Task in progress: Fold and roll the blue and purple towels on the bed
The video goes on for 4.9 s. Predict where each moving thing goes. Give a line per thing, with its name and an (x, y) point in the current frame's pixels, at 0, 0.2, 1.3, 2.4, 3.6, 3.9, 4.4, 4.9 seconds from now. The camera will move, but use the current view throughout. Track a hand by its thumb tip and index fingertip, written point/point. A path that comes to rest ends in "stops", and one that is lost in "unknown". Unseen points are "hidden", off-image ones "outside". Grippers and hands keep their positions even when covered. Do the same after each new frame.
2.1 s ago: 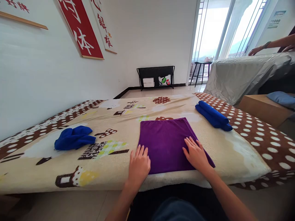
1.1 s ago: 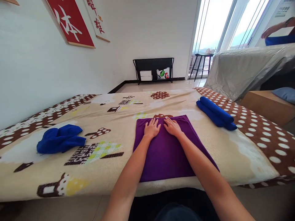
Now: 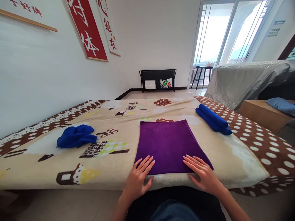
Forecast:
left hand: (151, 176)/(157, 162) (140, 172)/(148, 165) (133, 165)/(136, 166) (142, 170)/(147, 165) (163, 183)/(173, 170) (163, 181)/(171, 168) (139, 175)/(146, 166) (133, 172)/(138, 165)
right hand: (191, 173)/(183, 161) (205, 168)/(197, 161) (206, 162)/(205, 157) (200, 164)/(194, 160) (181, 171)/(175, 163) (176, 176)/(170, 166) (199, 169)/(195, 159) (208, 166)/(203, 158)

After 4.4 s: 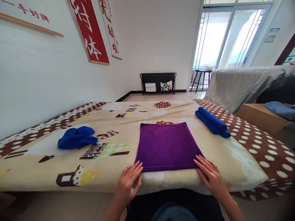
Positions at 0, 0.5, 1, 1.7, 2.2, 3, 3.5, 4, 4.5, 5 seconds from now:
left hand: (139, 177)/(146, 168) (133, 174)/(138, 167) (133, 172)/(137, 167) (131, 173)/(134, 171) (131, 176)/(132, 178) (159, 176)/(164, 170) (161, 173)/(162, 172) (167, 170)/(172, 164) (146, 175)/(152, 166) (166, 175)/(170, 163)
right hand: (198, 171)/(194, 161) (207, 168)/(203, 160) (208, 170)/(205, 163) (211, 168)/(208, 166) (211, 167)/(208, 167) (184, 172)/(181, 166) (183, 171)/(183, 170) (175, 170)/(170, 167) (196, 167)/(192, 161) (181, 169)/(177, 161)

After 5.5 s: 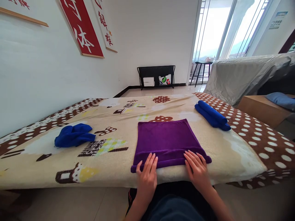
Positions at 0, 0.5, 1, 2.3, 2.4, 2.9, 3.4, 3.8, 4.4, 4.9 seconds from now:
left hand: (154, 169)/(159, 158) (156, 166)/(155, 155) (170, 165)/(173, 155) (133, 172)/(138, 165) (133, 171)/(138, 164) (131, 166)/(133, 164) (132, 165)/(134, 165) (163, 166)/(170, 160) (158, 165)/(161, 156) (157, 162)/(157, 152)
right hand: (187, 162)/(183, 155) (189, 159)/(188, 150) (174, 163)/(170, 155) (205, 164)/(202, 156) (205, 162)/(203, 155) (205, 157)/(203, 156) (205, 156)/(203, 155) (178, 163)/(172, 160) (188, 160)/(184, 152) (185, 157)/(183, 149)

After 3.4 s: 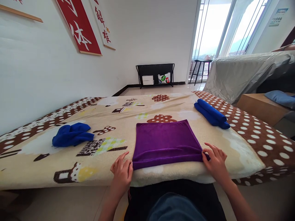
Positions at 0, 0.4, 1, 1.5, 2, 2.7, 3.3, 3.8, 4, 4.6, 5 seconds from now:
left hand: (130, 164)/(133, 164) (162, 165)/(169, 158) (157, 164)/(160, 155) (157, 161)/(157, 151) (166, 161)/(167, 152) (143, 161)/(144, 154) (159, 158)/(159, 151) (146, 158)/(144, 152) (151, 157)/(147, 152) (161, 156)/(159, 148) (173, 156)/(174, 148)
right hand: (204, 154)/(203, 154) (177, 162)/(171, 158) (187, 158)/(183, 151) (184, 155)/(183, 148) (177, 158)/(174, 151) (194, 153)/(194, 148) (183, 152)/(184, 147) (191, 152)/(193, 147) (188, 152)/(191, 146) (189, 150)/(192, 144) (174, 153)/(172, 147)

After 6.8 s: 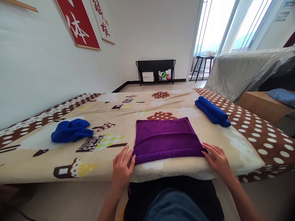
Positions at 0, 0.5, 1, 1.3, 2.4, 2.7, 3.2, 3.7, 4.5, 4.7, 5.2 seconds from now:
left hand: (134, 158)/(135, 151) (135, 165)/(141, 157) (136, 156)/(142, 152) (135, 158)/(140, 155) (161, 155)/(159, 147) (145, 158)/(145, 152) (163, 153)/(164, 145) (167, 158)/(169, 151) (133, 156)/(136, 151) (133, 149)/(135, 147) (138, 127)/(137, 125)
right hand: (204, 153)/(201, 145) (206, 156)/(200, 149) (203, 150)/(199, 147) (204, 150)/(201, 148) (177, 152)/(177, 143) (188, 150)/(188, 143) (168, 151)/(166, 145) (170, 156)/(167, 151) (194, 147)/(194, 141) (196, 141)/(195, 137) (185, 126)/(185, 123)

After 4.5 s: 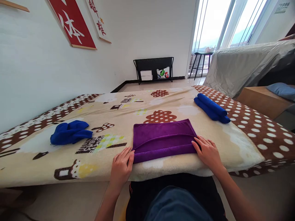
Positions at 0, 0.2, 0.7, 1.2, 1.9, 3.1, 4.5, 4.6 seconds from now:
left hand: (133, 156)/(136, 151) (132, 149)/(134, 147) (137, 127)/(136, 125) (135, 121)/(135, 123) (132, 118)/(131, 119) (162, 138)/(160, 127) (148, 128)/(148, 123) (145, 128)/(145, 123)
right hand: (193, 144)/(193, 139) (196, 139)/(194, 135) (185, 124)/(184, 121) (186, 119)/(187, 120) (186, 116)/(188, 118) (163, 137)/(163, 127) (172, 130)/(170, 123) (175, 129)/(173, 122)

